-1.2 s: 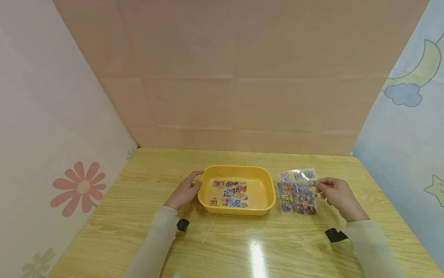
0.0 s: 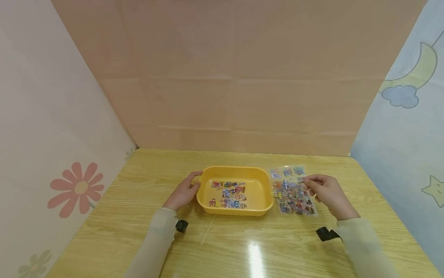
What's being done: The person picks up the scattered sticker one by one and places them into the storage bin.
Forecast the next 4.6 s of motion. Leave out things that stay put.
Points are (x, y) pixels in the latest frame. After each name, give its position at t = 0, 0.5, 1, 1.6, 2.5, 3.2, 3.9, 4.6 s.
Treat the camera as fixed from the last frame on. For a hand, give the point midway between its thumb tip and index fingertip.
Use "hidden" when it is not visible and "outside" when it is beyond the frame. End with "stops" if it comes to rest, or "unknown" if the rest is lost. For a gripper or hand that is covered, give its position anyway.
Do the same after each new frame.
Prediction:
clear sticker sheet with blue and orange cartoons: (287, 184) (279, 183) (271, 185) (263, 186) (251, 191) (245, 193) (227, 195) (227, 195)
right hand: (309, 180) (301, 180) (293, 181) (285, 182) (269, 184) (264, 185) (261, 185) (265, 182)

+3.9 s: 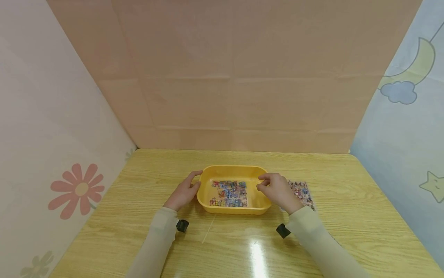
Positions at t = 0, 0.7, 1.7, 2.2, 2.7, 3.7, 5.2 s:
right hand: (261, 184) (265, 181) (292, 181) (301, 187) (306, 189) (307, 193) (308, 193)

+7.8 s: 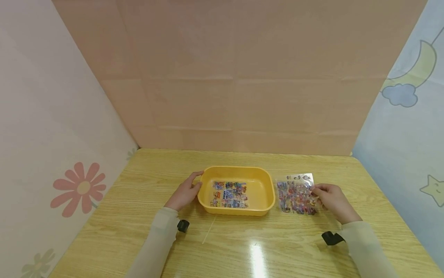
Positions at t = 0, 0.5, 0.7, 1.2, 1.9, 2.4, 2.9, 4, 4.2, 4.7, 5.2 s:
clear sticker sheet with small purple figures: (295, 192) (296, 189) (296, 188) (292, 187) (287, 186) (281, 185) (275, 185) (261, 185) (259, 185) (255, 188) (253, 190)
right hand: (318, 190) (319, 187) (318, 186) (315, 183) (307, 184) (301, 183) (296, 183) (281, 180) (279, 180) (273, 183) (268, 186)

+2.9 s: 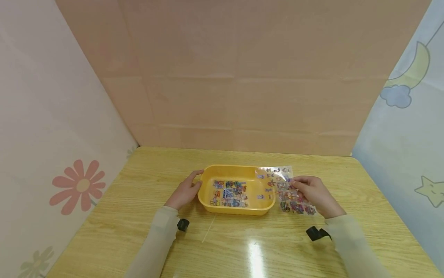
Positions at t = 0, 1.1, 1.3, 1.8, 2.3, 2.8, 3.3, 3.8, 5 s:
clear sticker sheet with small purple figures: (275, 184) (261, 184) (259, 184) (255, 187) (253, 189) (249, 191) (232, 193) stops
right hand: (296, 183) (282, 179) (279, 180) (273, 182) (269, 185) (267, 185) (266, 185) (268, 184) (289, 186)

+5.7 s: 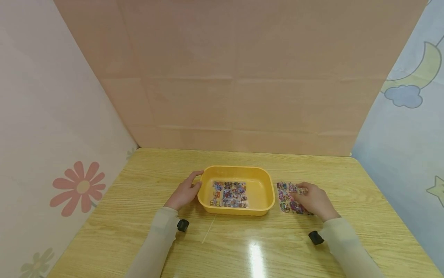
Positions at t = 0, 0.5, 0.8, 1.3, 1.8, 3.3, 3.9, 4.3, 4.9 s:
right hand: (300, 192) (307, 192) (308, 192) (309, 194) (308, 194) (315, 198) (315, 197) (315, 195) (315, 192)

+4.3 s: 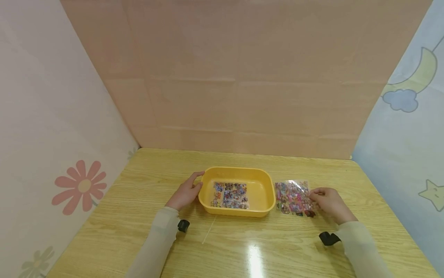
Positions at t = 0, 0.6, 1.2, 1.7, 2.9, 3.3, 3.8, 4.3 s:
clear sticker sheet with pink cartoons: (293, 197) (293, 194) (294, 191) (289, 189) (278, 187) (273, 187) (265, 188) (259, 190)
right hand: (315, 196) (315, 193) (315, 190) (311, 188) (300, 186) (295, 186) (287, 184) (278, 185)

